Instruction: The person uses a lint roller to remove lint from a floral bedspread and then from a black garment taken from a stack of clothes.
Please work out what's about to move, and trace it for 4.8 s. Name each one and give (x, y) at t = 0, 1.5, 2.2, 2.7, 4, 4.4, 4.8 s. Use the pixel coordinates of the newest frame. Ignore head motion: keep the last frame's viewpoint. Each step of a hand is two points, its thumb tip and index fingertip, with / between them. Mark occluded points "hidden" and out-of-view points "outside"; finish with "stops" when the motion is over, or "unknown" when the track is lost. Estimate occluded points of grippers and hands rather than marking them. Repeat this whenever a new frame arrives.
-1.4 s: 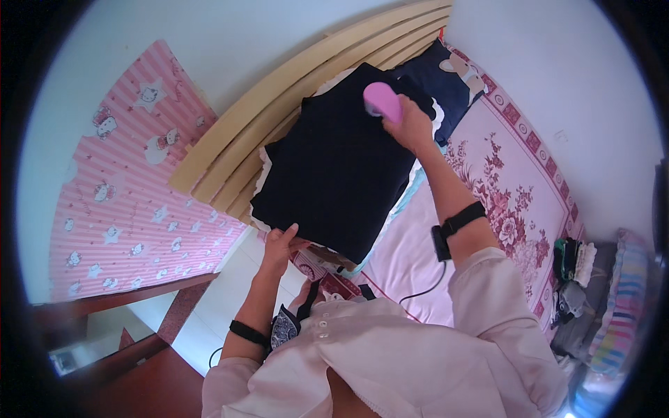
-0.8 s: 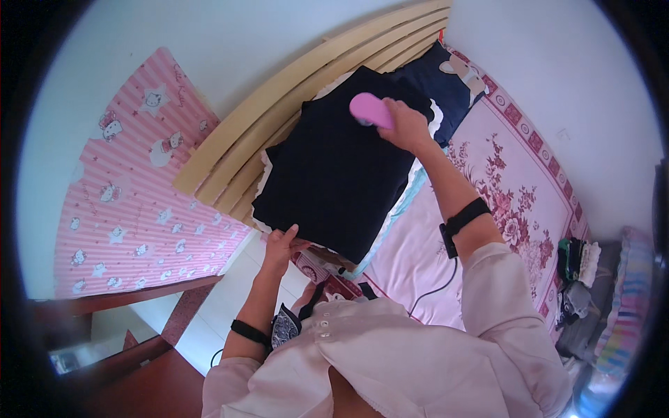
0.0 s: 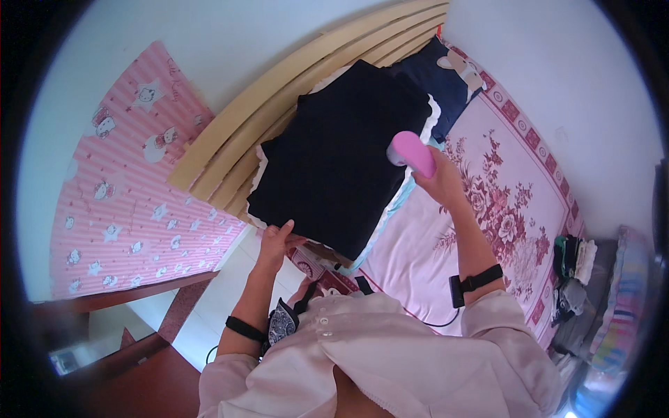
pink and white lint remover: (412, 153) (421, 140) (428, 133) (418, 172) (381, 187) (374, 180) (363, 171)
left hand: (292, 218)/(289, 228) (303, 223)/(305, 223) (302, 225)/(305, 227) (307, 227)/(305, 223) (320, 236)/(319, 242) (319, 238)/(322, 238) (316, 235)/(314, 237)
right hand: (414, 175)/(422, 151) (413, 160)/(429, 144) (422, 152)/(438, 133) (412, 191)/(428, 170) (378, 217)/(388, 186) (372, 207)/(385, 176) (370, 196)/(379, 164)

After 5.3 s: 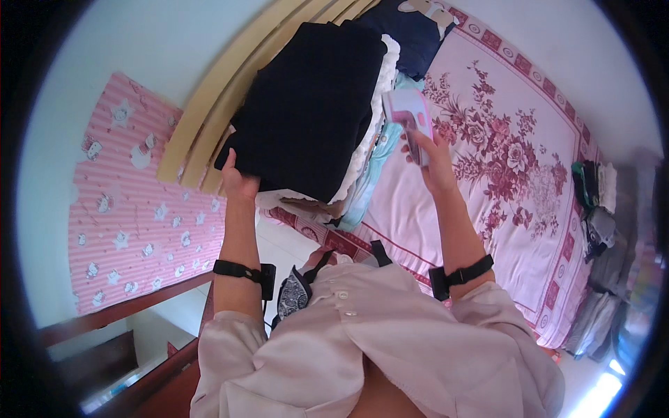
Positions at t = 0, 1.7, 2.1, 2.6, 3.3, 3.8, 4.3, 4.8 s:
pink and white lint remover: (412, 117) (519, 323) (485, 310) (481, 313) (497, 277) (494, 271) (497, 294) (477, 290)
black garment: (308, 113) (467, 239) (467, 239) (467, 239) (457, 239) (449, 236) stops
left hand: (232, 146)/(243, 136) (469, 321)/(467, 314) (445, 244)/(441, 225) (493, 256)/(501, 247) (438, 267)/(455, 245) (415, 272)/(415, 257) (440, 281)/(446, 269) (434, 267)/(446, 250)
right hand: (416, 132)/(407, 126) (516, 334)/(514, 321) (486, 318)/(478, 311) (480, 320)/(473, 314) (488, 286)/(503, 282) (483, 279)/(498, 276) (489, 296)/(501, 300) (470, 301)/(486, 295)

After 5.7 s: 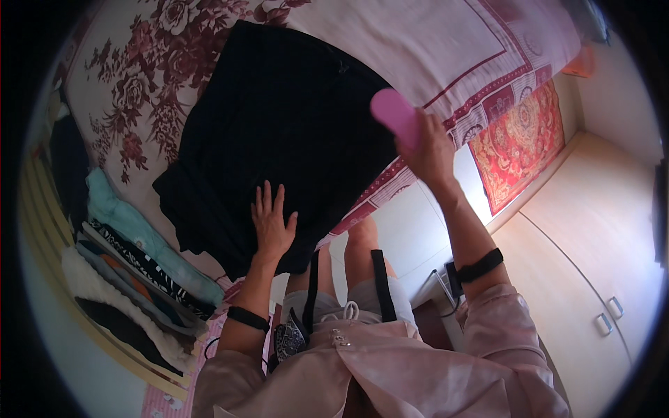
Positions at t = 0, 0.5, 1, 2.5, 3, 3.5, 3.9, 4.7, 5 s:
pink and white lint remover: (396, 116) (407, 85) (415, 90) (260, 164) (252, 134) (260, 91) (225, 119) (295, 98) (290, 107)
black garment: (280, 141) (280, 141) (280, 141) (280, 141) (280, 141) (280, 141) (280, 141) (274, 163) (263, 165)
left hand: (293, 213)/(280, 185) (293, 214)/(281, 184) (293, 213)/(282, 184) (287, 209)/(263, 185) (292, 209)/(266, 185) (291, 209)/(267, 186) (292, 209)/(268, 186) (247, 223)/(229, 218) (320, 218)/(302, 183)
right hand: (402, 135)/(418, 106) (418, 103)/(426, 77) (419, 114)/(434, 85) (282, 168)/(271, 139) (267, 155)/(263, 121) (262, 120)/(267, 89) (240, 128)/(234, 101) (293, 129)/(312, 98) (293, 154)/(311, 110)

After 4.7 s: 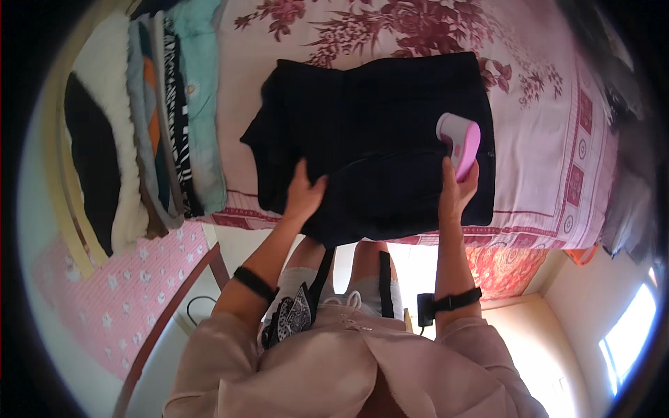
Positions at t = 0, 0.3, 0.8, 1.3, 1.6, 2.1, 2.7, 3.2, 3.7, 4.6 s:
pink and white lint remover: (461, 142) (477, 156) (478, 184) (475, 206) (479, 214) (478, 204) (433, 199) (413, 235) (406, 223) (392, 186)
black garment: (366, 146) (365, 143) (369, 143) (370, 139) (384, 127) (371, 117) (371, 114) (373, 114) (372, 115) (367, 115)
left hand: (328, 174)/(308, 154) (411, 227)/(419, 195) (331, 234)/(325, 221) (360, 191)/(377, 179) (314, 97)/(318, 82) (361, 207)/(365, 194) (375, 158)/(364, 156) (372, 156)/(364, 164) (371, 156)/(362, 164) (337, 154)/(344, 155)
right hand: (445, 157)/(464, 151) (455, 182)/(477, 167) (462, 209)/(480, 192) (463, 229)/(482, 210) (466, 236)/(481, 218) (463, 227)/(480, 207) (422, 217)/(448, 197) (409, 243)/(430, 222) (405, 231)/(427, 209) (395, 208)/(411, 179)

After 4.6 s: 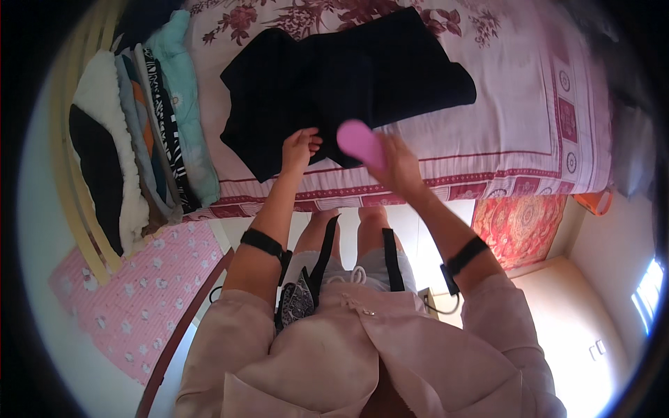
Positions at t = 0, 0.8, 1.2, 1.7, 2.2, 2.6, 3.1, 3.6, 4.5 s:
pink and white lint remover: (361, 143) (372, 148) (303, 162) (311, 151) (358, 162) (346, 169) (235, 140) (253, 135) (308, 75)
black garment: (337, 92) (329, 93) (331, 89) (328, 90) (328, 88) (315, 88) (316, 81) (357, 84) (274, 153)
left hand: (307, 128)/(315, 128) (270, 167)/(251, 159) (268, 163)/(263, 158) (259, 161)/(256, 157) (224, 91)/(224, 97) (204, 79)/(209, 71) (161, 165)/(169, 126) (152, 182)/(154, 153) (101, 152)/(103, 140)
right hand: (370, 165)/(377, 133) (373, 173)/(383, 144) (314, 182)/(316, 151) (315, 176)/(320, 144) (354, 189)/(374, 156) (339, 200)/(365, 163) (249, 195)/(266, 118) (272, 184)/(288, 103) (290, 129)/(340, 74)

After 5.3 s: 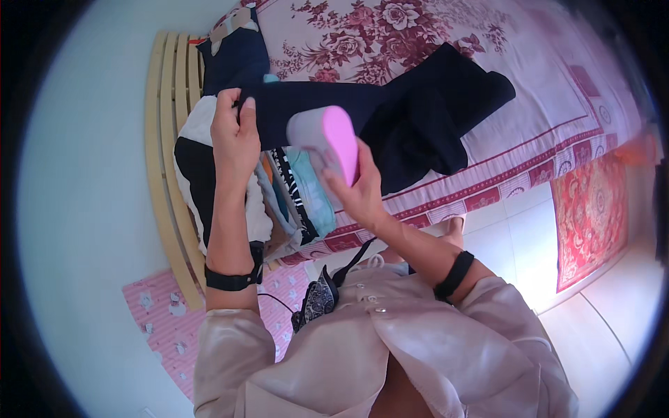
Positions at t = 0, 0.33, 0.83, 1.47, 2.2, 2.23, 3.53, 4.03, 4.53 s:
pink and white lint remover: (329, 141) (316, 146) (340, 134) (326, 129) (373, 138) (378, 136) (420, 148) (422, 175) (418, 194)
black garment: (402, 117) (402, 119) (404, 117) (403, 116) (405, 109) (407, 107) (400, 133) (409, 136) (408, 140)
left hand: (249, 100)/(242, 95) (244, 98)/(237, 95) (231, 100)/(226, 94) (229, 100)/(226, 95) (227, 103)/(228, 99) (229, 103)/(229, 100) (420, 228)/(422, 228) (431, 211)/(428, 210) (444, 232)/(440, 222)
right hand: (328, 170)/(347, 139) (319, 172)/(345, 136) (335, 158)/(359, 128) (326, 155)/(341, 123) (375, 160)/(392, 131) (378, 159)/(397, 129) (439, 158)/(426, 130) (442, 185)/(423, 157) (435, 188)/(412, 175)

